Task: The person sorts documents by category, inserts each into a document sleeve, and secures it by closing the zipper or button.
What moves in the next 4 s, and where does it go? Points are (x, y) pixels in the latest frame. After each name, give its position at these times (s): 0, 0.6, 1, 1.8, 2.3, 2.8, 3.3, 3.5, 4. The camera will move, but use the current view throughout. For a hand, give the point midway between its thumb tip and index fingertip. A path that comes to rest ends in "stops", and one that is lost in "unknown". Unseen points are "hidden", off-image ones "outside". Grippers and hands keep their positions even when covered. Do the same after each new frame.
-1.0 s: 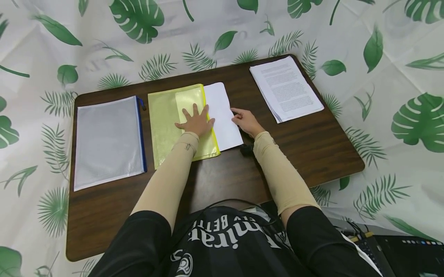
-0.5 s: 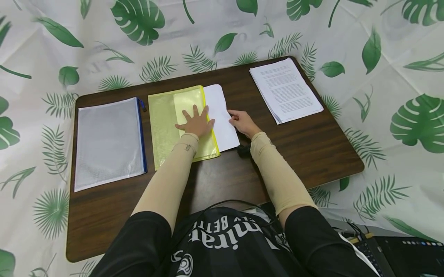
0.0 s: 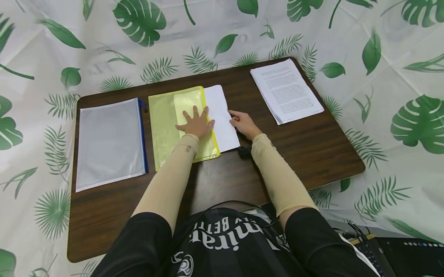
right hand: (231, 116) (230, 116) (228, 116) (225, 116) (225, 115) (224, 115) (221, 115) stops

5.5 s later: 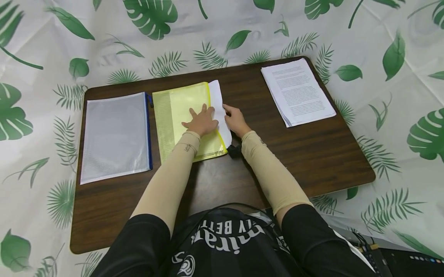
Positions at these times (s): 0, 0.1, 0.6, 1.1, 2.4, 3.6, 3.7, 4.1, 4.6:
right hand: (226, 110) (226, 109) (223, 110) (223, 110) (219, 111) (218, 112) (218, 112) (219, 111) (214, 110)

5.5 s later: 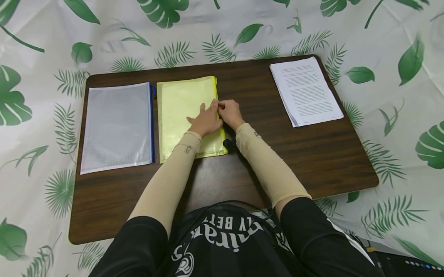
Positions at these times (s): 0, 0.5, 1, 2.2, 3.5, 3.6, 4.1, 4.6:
left hand: (222, 109) (224, 111) (224, 114) (225, 117) (225, 118) (225, 117) (218, 105) (214, 98)
right hand: (218, 106) (220, 104) (220, 87) (222, 89) (215, 88) stops

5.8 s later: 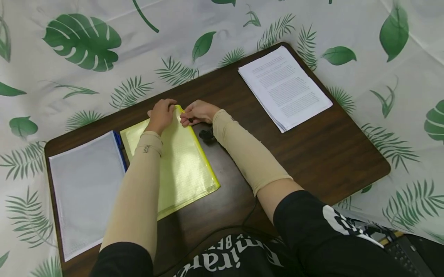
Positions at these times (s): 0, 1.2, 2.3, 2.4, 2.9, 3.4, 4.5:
yellow zippered document sleeve: (170, 160) (175, 168) (171, 169) (171, 169) (170, 170) (170, 170) (170, 175)
left hand: (177, 103) (182, 111) (183, 112) stops
right hand: (183, 116) (183, 122) (188, 130) (188, 130) (189, 135) (189, 135) (190, 141)

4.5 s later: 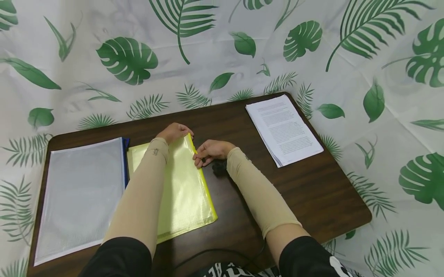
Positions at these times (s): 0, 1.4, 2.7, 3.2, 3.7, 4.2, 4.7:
right hand: (197, 158) (200, 171) (202, 175) stops

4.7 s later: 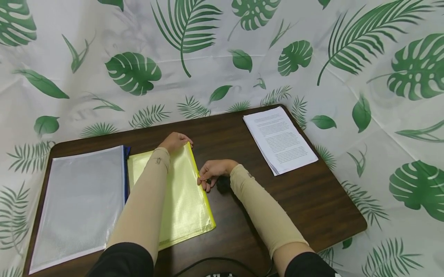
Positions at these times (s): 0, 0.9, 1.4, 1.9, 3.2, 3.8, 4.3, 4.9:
right hand: (201, 182) (203, 188) (203, 187) (204, 189) (205, 190) (207, 195) (207, 194) (210, 202)

